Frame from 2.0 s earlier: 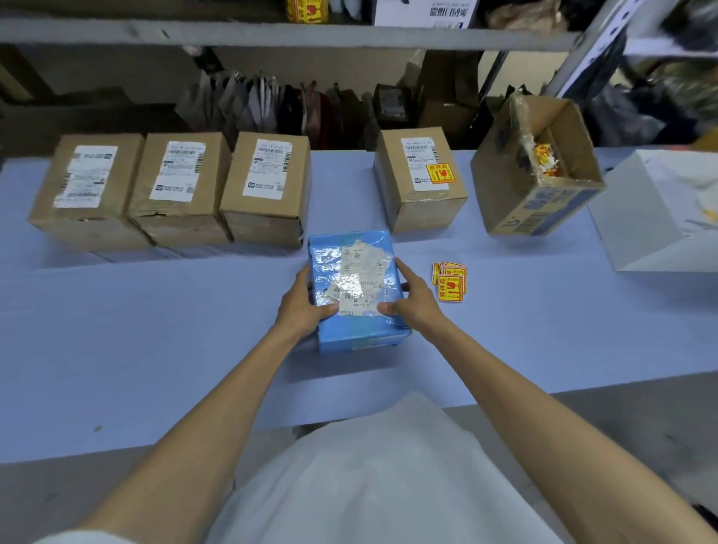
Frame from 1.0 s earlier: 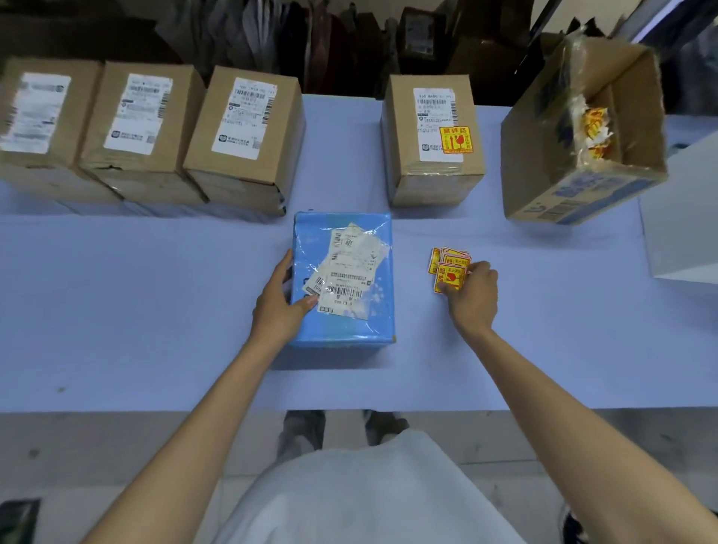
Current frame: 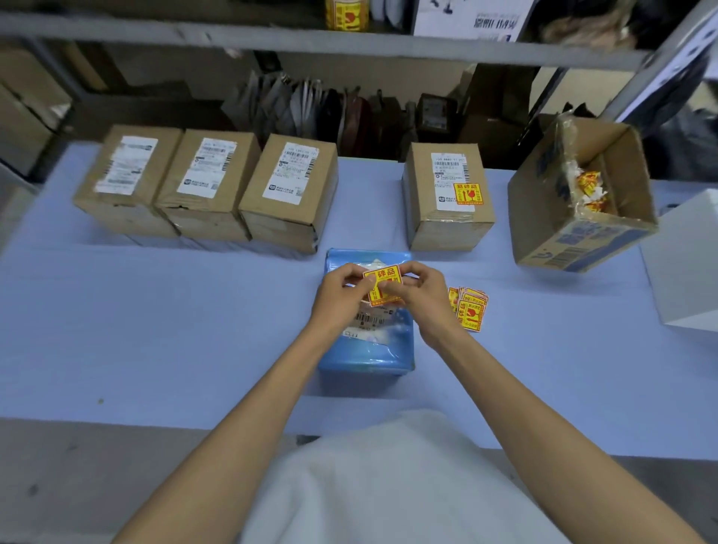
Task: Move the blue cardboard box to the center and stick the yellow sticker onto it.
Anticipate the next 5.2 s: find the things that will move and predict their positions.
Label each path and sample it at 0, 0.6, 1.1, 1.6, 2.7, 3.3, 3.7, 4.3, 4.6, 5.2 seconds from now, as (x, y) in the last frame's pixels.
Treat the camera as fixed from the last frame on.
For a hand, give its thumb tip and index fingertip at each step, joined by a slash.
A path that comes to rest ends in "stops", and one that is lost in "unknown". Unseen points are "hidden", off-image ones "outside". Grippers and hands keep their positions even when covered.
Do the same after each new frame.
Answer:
yellow fragile sticker: (384, 285) (390, 274) (389, 276) (389, 278) (371, 274) (370, 274) (372, 274) (371, 273) (372, 275) (378, 260)
left hand: (370, 277)/(372, 278) (363, 278)/(367, 282) (360, 276)/(360, 279) (364, 281)/(366, 284) (366, 274)/(369, 277) (367, 269)/(368, 275) (368, 273)/(369, 278) (368, 265)/(369, 271) (371, 265)/(369, 271) (366, 245)/(360, 259)
right hand: (381, 285)/(388, 276) (385, 273)/(392, 265) (385, 274)/(392, 267) (385, 275)/(390, 267) (373, 274)/(372, 274) (371, 272)/(371, 273) (375, 272)/(372, 274) (373, 269)/(371, 269) (379, 265)/(373, 269) (392, 259)/(385, 260)

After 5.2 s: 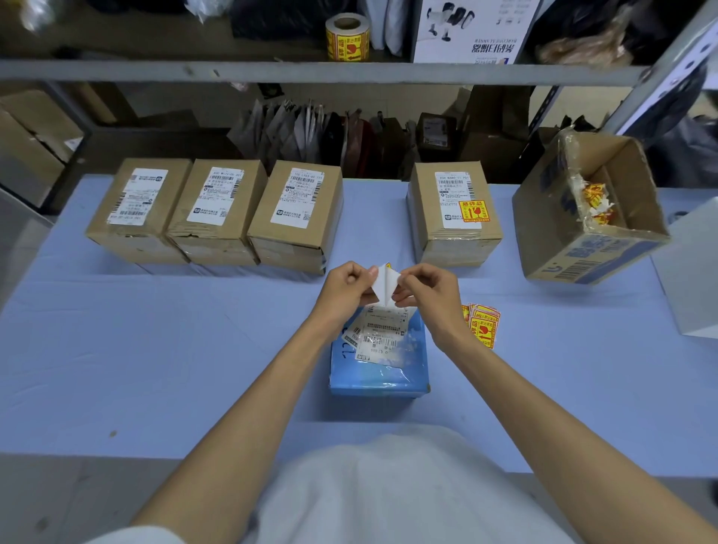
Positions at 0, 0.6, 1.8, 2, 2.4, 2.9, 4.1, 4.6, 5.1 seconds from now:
yellow fragile sticker: (389, 284) (389, 283) (394, 289) (391, 278) (389, 296) (397, 336) (400, 349) stops
white sticker backing paper: (379, 284) (362, 281) hidden hidden hidden (357, 335) (368, 335) hidden hidden
left hand: (376, 268)/(370, 283) (350, 274)/(342, 277) (383, 289)/(382, 289) (377, 281)/(375, 283) (379, 294)/(373, 301) (388, 336)/(371, 336) (389, 349)/(376, 344) (393, 354)/(394, 345) (368, 328)/(372, 336)
right hand: (403, 281)/(396, 282) (410, 281)/(403, 284) (404, 285)/(399, 291) (405, 281)/(410, 279) (405, 300)/(406, 303) (410, 341)/(413, 340) (404, 347)/(421, 336) (400, 355)/(401, 337) (425, 329)/(413, 323)

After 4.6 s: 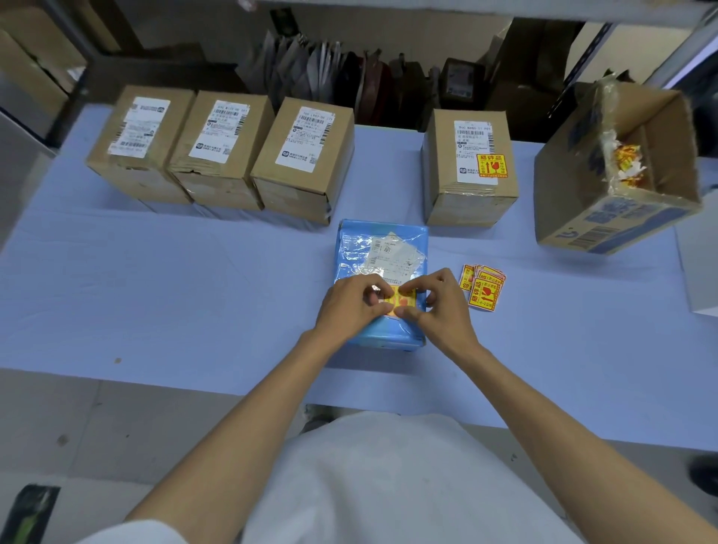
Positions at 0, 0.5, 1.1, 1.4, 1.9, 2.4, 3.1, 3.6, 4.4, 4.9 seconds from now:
white sticker backing paper: hidden hidden (390, 244) (407, 209) (432, 181) (447, 170) (591, 155) (692, 145) hidden hidden
left hand: (391, 305)/(392, 297) (368, 278)/(371, 286) (387, 220)/(415, 220) (401, 196)/(417, 201) (430, 178)/(434, 177) (443, 169)/(445, 167) (519, 209)/(539, 194) (641, 138)/(646, 136) (476, 209)/(475, 206) (369, 288)/(340, 262)
right hand: (398, 306)/(401, 289) (426, 283)/(414, 276) (387, 235)/(381, 216) (408, 198)/(409, 201) (436, 180)/(436, 165) (453, 168)/(446, 160) (530, 190)/(534, 191) (701, 145)/(688, 139) (490, 205)/(482, 206) (396, 287)/(420, 261)

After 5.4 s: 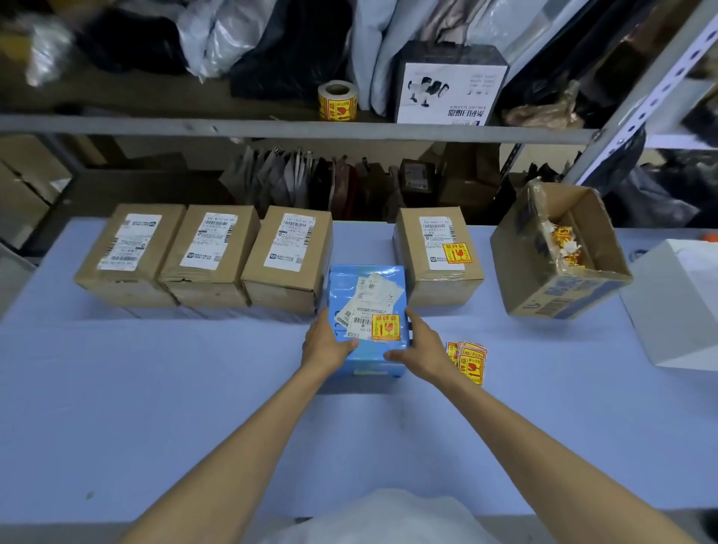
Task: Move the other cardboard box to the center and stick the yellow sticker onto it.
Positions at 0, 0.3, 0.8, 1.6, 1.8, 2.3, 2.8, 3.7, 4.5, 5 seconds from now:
blue cardboard box: (368, 319) (366, 282) (365, 256) stops
brown cardboard box with white label: (287, 258) (287, 258) (287, 258) (290, 288) (285, 320) (336, 369) (386, 365) stops
yellow fragile sticker: hidden hidden hidden hidden hidden (469, 366) (469, 366) (471, 364) (484, 372) (403, 328)
left hand: (360, 344)/(342, 313) (360, 314)/(346, 278) (361, 286)/(338, 256) (273, 279)/(242, 262) (269, 320)/(245, 294) (318, 383)/(299, 336) (380, 375)/(344, 330) (376, 371)/(344, 333) (378, 374)/(341, 331) (395, 318)/(392, 316)
right hand: (385, 354)/(401, 312) (383, 308)/(389, 288) (392, 283)/(392, 267) (295, 282)/(319, 269) (296, 316)/(320, 291) (350, 382)/(374, 329) (409, 376)/(424, 337) (463, 371)/(489, 368) (477, 371)/(487, 370) (398, 330)/(403, 318)

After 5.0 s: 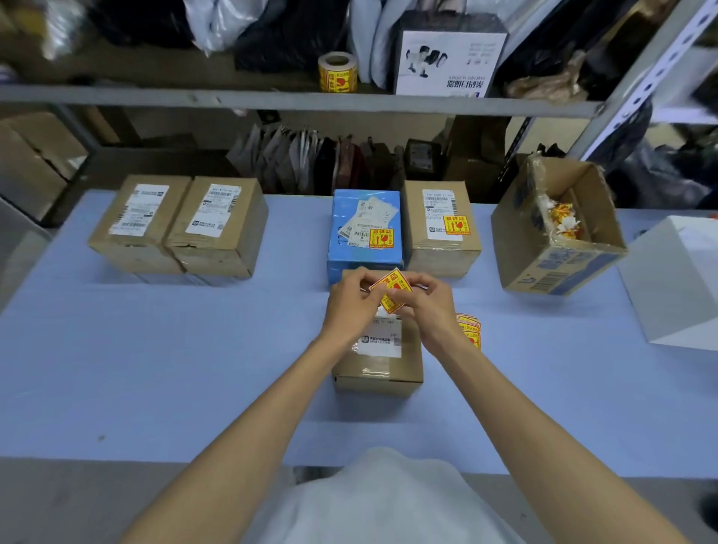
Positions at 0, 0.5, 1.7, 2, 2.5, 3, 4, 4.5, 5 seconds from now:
yellow fragile sticker: (392, 290) (392, 286) (380, 283) (383, 282) (384, 279) (383, 276) (385, 269) (382, 268) (381, 263)
left hand: (384, 281)/(382, 279) (371, 290)/(372, 295) (380, 271)/(381, 276) (385, 269)/(385, 275) (383, 267)/(384, 270) (383, 262)/(383, 268) (380, 254)/(381, 258) (377, 252)/(382, 267) (366, 244)/(370, 254)
right hand: (387, 292)/(392, 281) (387, 286)/(392, 275) (381, 275)/(380, 275) (388, 270)/(386, 275) (387, 270)/(383, 272) (388, 266)/(383, 271) (394, 258)/(387, 263) stops

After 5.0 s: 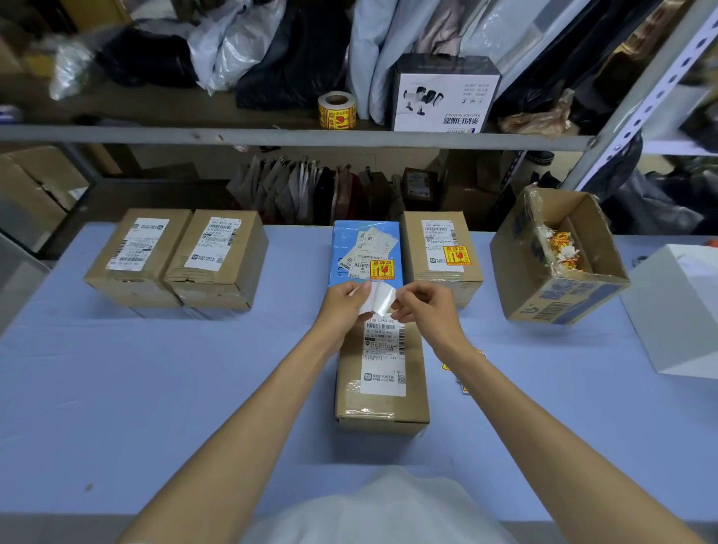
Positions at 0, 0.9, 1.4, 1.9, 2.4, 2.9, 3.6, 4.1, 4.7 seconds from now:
yellow fragile sticker: (384, 298) (391, 298) (393, 302) (390, 320) (394, 352) (397, 371) stops
left hand: (368, 279)/(372, 289) (361, 302)/(375, 295) (384, 297)/(383, 301) (379, 317)/(374, 317) (382, 350)/(378, 349) (387, 371)/(385, 368) (388, 372)/(387, 370) (389, 374)/(386, 370) (390, 371)/(390, 363)
right hand: (402, 293)/(394, 298) (410, 295)/(402, 299) (408, 296)/(400, 299) (405, 318)/(414, 310) (403, 352)/(409, 347) (404, 372)/(412, 366) (407, 374)/(409, 369) (406, 371)/(407, 367) (396, 375)/(396, 361)

